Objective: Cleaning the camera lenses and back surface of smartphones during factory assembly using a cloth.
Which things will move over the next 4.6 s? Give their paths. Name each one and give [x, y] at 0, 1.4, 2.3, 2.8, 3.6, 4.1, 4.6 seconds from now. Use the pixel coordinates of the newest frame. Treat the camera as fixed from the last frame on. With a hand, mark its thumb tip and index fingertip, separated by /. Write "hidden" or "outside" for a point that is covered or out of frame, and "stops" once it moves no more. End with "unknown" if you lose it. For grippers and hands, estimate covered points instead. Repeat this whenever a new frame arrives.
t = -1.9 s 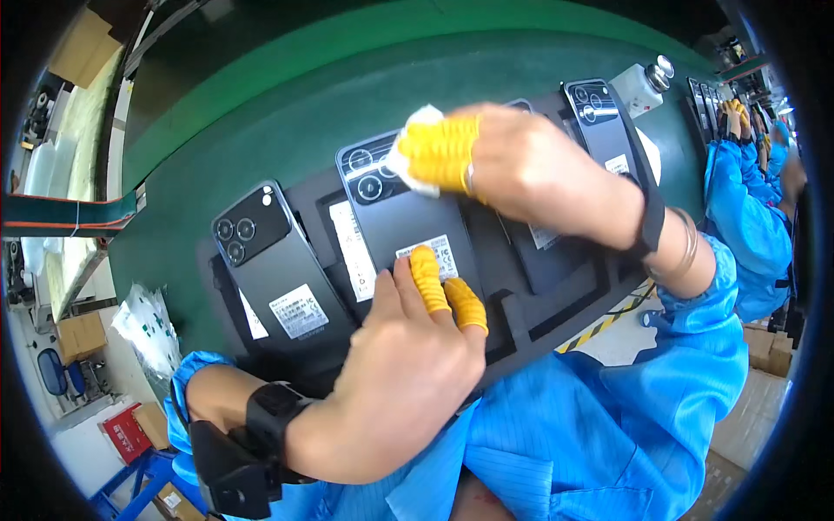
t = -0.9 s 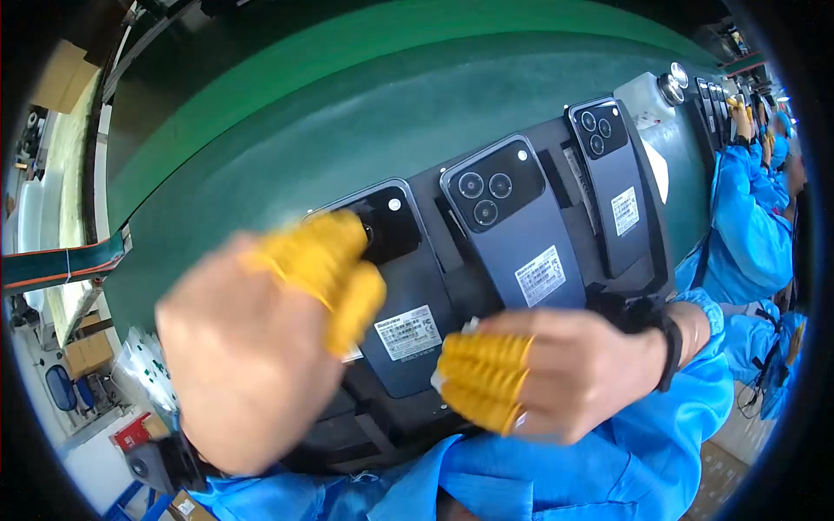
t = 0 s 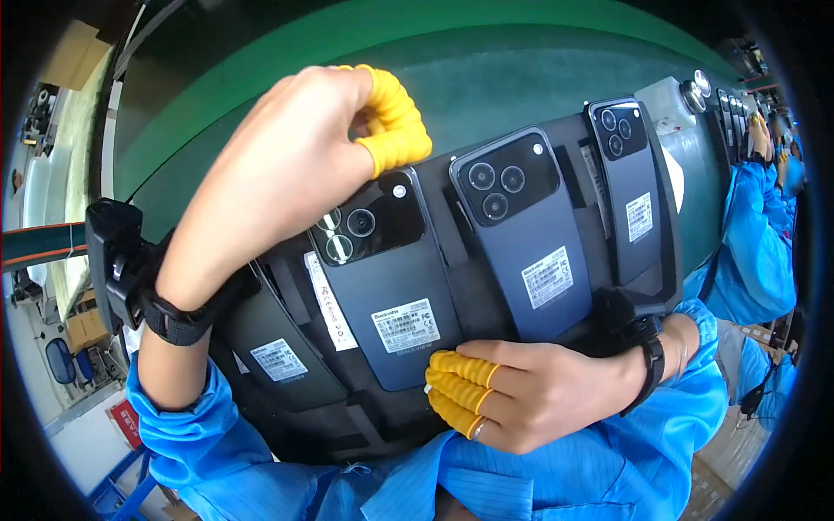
white cleaning cloth: [430, 388] [372, 250] [397, 190] [377, 191] [355, 287] [348, 245] [347, 219]
left hand: [390, 148]/[378, 132] [462, 389]/[448, 391] [470, 390]/[449, 394] [468, 390]/[466, 373] [477, 394]/[446, 378] [475, 387]/[454, 382] [473, 389]/[453, 386]
right hand: [474, 412]/[466, 398] [438, 284]/[399, 268] [468, 239]/[431, 212] [454, 234]/[421, 212] [418, 316]/[398, 307] [403, 271]/[397, 266] [418, 252]/[419, 249]

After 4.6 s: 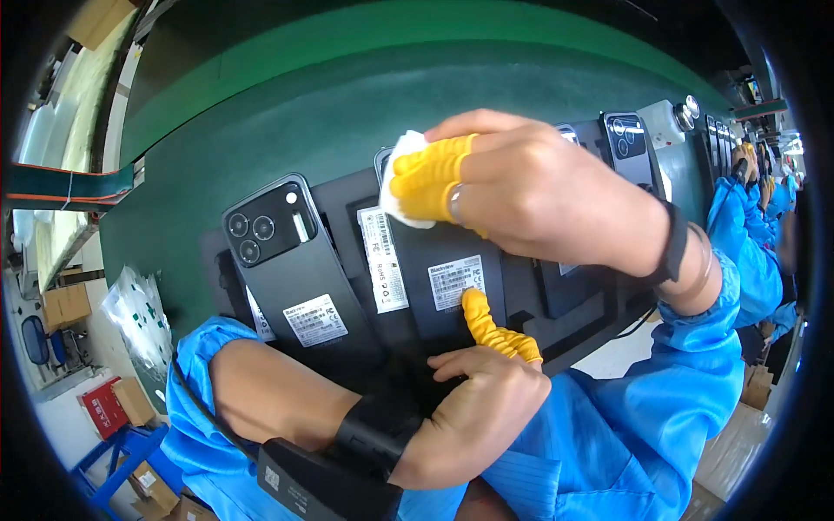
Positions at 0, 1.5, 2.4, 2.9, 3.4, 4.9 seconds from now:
white cleaning cloth: [404, 180] [389, 187] [450, 189] [455, 186] [434, 197] [479, 195]
left hand: [493, 369]/[475, 366] [497, 358]/[467, 346] [505, 365]/[472, 350] [501, 367]/[469, 357] [506, 367]/[470, 357] [489, 366]/[478, 370]
right hand: [468, 216]/[471, 212] [454, 229]/[441, 214] [488, 247]/[482, 238] [487, 263]/[489, 254] [479, 270]/[482, 265] [527, 180]/[495, 187]

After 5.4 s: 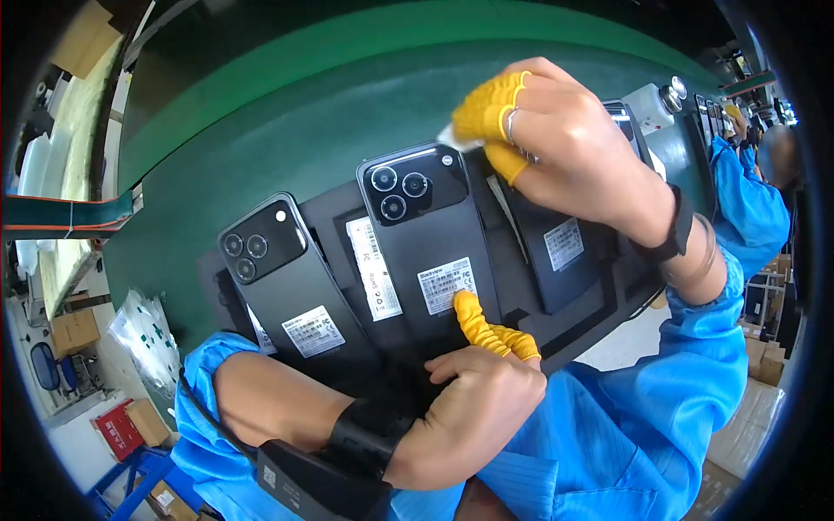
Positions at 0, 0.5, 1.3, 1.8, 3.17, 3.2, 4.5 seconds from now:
white cleaning cloth: [455, 138] [405, 140] [398, 173] [428, 160] [427, 161] [427, 161] [456, 155]
right hand: [506, 150]/[484, 143] [461, 157]/[433, 144] [454, 210]/[446, 198] [482, 200]/[481, 191] [470, 214]/[463, 205] [470, 214]/[461, 204] [499, 191]/[495, 180]

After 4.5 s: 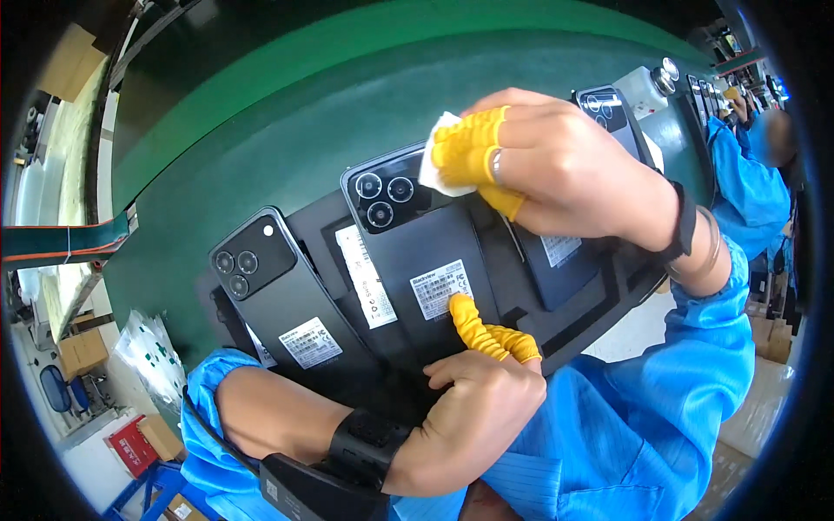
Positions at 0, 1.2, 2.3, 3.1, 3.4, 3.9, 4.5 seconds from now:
white cleaning cloth: [443, 155] [434, 152] [363, 218] [405, 142] [393, 165] [430, 200] [408, 170]
left hand: [489, 370]/[487, 353] [490, 369]/[485, 358] [507, 367]/[471, 353] [493, 370]/[489, 356] [512, 371]/[479, 355] [497, 370]/[486, 367] [495, 369]/[486, 360]
right hand: [490, 189]/[485, 178] [483, 195]/[458, 178] [432, 275]/[424, 263] [462, 146]/[429, 134] [438, 227]/[427, 211] [488, 248]/[479, 235] [471, 176]/[449, 170]

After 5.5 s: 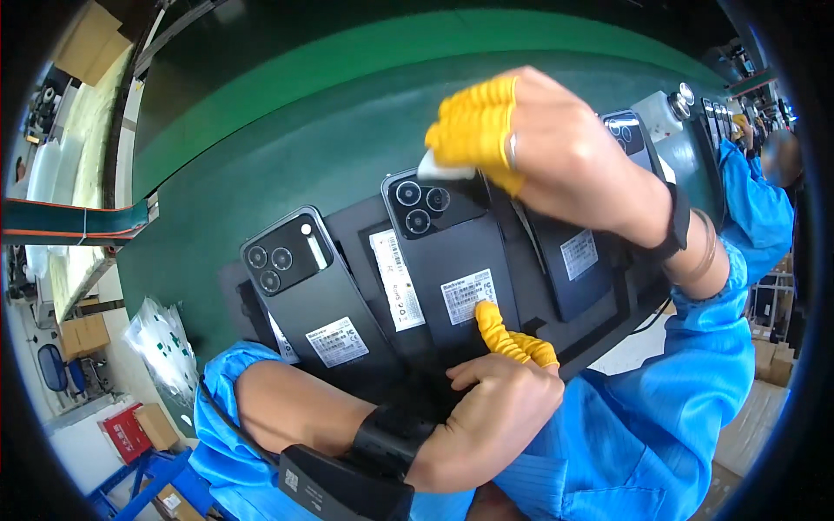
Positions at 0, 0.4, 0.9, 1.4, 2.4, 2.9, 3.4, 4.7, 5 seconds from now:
white cleaning cloth: [442, 167] [413, 178] [458, 215] [466, 162] [478, 170] [427, 187] [413, 192] [406, 153] [430, 144]
left hand: [510, 375]/[503, 371] [512, 371]/[492, 376] [511, 377]/[500, 372] [500, 379]/[505, 361] [496, 378]/[499, 362] [516, 378]/[516, 351] [510, 376]/[497, 358] stops
right hand: [486, 167]/[472, 159] [465, 202]/[458, 190] [510, 244]/[504, 239] [509, 158]/[487, 150] [508, 168]/[493, 157] [487, 193]/[451, 187] [449, 220]/[445, 211] [454, 211]/[445, 196] [458, 140]/[454, 132]

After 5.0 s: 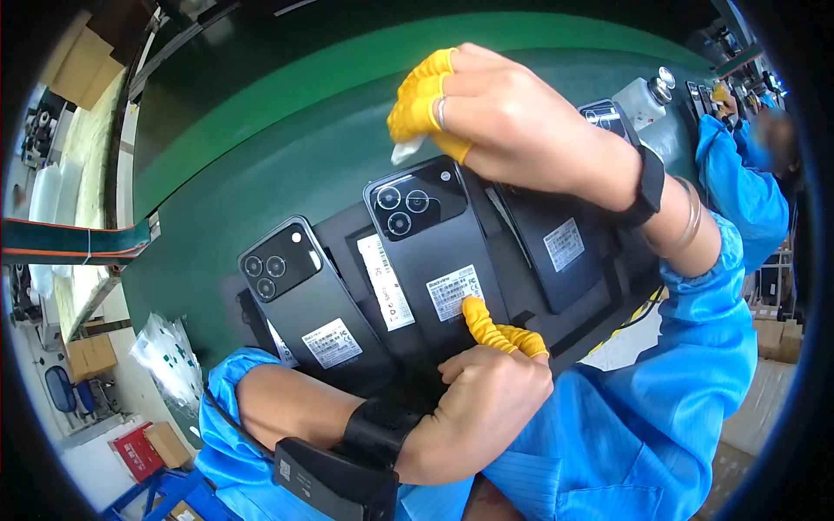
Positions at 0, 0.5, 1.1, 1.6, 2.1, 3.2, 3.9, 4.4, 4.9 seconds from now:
white cleaning cloth: [405, 151] [385, 165] [419, 167] [435, 226] [404, 176] [546, 146] [537, 178] [498, 122] [413, 177]
left hand: [503, 374]/[494, 360] [501, 376]/[490, 362] [490, 373]/[493, 349] [510, 370]/[491, 358] [492, 371]/[497, 351] [438, 145]/[474, 53] [506, 148]/[496, 89] [491, 347]/[489, 339] [492, 362]/[478, 361]
right hand: [432, 145]/[427, 137] [440, 173]/[424, 166] [474, 200]/[470, 189] [491, 273]/[489, 258] [461, 208]/[455, 200] [565, 120]/[534, 82] [553, 156]/[518, 118] [518, 130]/[501, 100] [461, 209]/[463, 200]

